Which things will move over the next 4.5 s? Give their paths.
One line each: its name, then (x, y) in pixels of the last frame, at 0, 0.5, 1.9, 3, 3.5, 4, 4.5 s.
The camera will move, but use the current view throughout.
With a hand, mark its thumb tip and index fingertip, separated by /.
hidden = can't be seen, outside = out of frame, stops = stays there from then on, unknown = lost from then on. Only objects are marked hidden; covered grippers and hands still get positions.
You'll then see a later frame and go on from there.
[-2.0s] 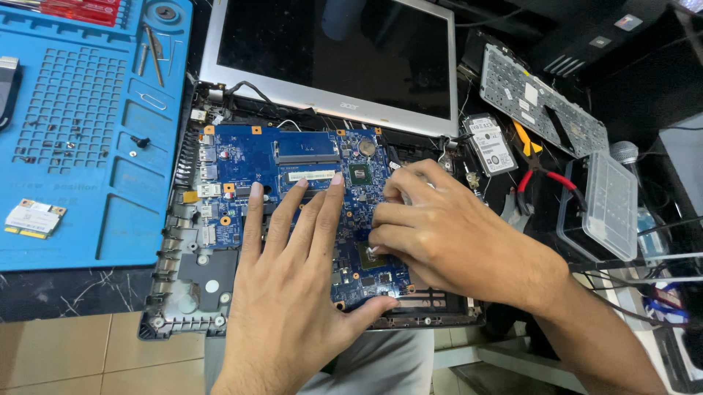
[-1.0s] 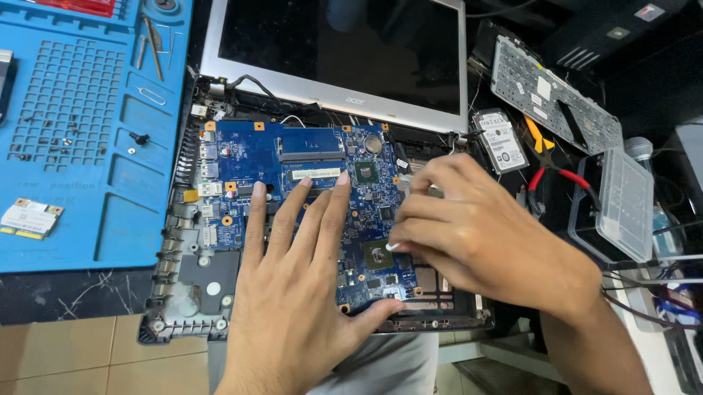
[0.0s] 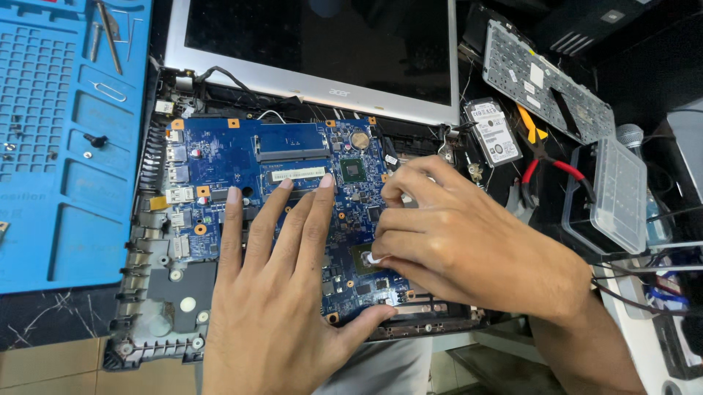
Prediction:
right hand: (372, 268)/(380, 259) (374, 270)/(385, 267) (373, 282)/(386, 273) (371, 277)/(388, 269) (369, 275)/(382, 267) (370, 272)/(386, 271) (365, 280)/(385, 275)

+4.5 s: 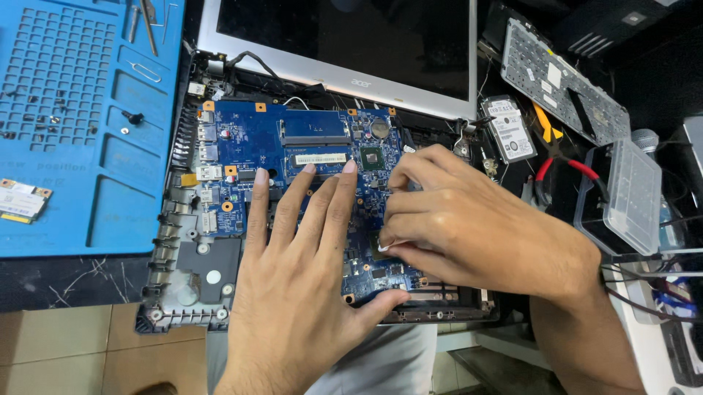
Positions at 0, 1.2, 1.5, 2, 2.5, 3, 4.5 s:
white cleaning tissue: (384, 247) (401, 235) (389, 240) (391, 241) (388, 236) (383, 235) (396, 229)
right hand: (383, 261)/(402, 257) (403, 250)/(402, 237) (396, 249)/(396, 238) (390, 249)/(397, 241) (387, 244)/(417, 244) (387, 244)/(416, 242) (402, 244)/(432, 243)

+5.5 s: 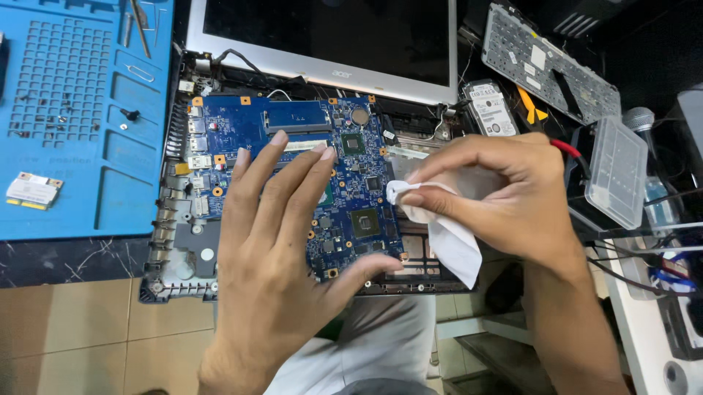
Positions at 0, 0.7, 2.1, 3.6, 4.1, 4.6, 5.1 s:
white cleaning tissue: (445, 225) (413, 206) (374, 183) (342, 211) (337, 218) (339, 222) (344, 228)
left hand: (406, 269)/(334, 167) (387, 233)/(393, 226) (346, 224)/(337, 162) (356, 283)/(292, 148) stops
right hand: (402, 210)/(413, 187) (398, 221)/(402, 210) (376, 181)/(370, 170) (318, 194)/(320, 186) (313, 197)/(318, 189) (324, 190)/(319, 185) (323, 197)/(326, 192)

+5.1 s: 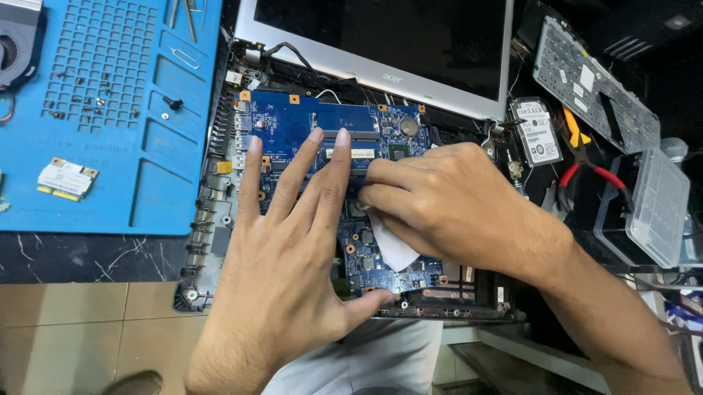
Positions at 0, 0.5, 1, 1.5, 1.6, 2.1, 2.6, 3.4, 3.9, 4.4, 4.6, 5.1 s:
right hand: (372, 208)/(375, 202) (367, 211)/(378, 210) (367, 213)/(373, 208) (369, 209)/(375, 203) (368, 210)/(374, 205) (364, 212)/(372, 206) (366, 219)/(372, 212) (367, 218)/(374, 212) (366, 218)/(374, 214) (373, 216)/(384, 219) (377, 215)/(380, 218) (374, 220)/(375, 215)

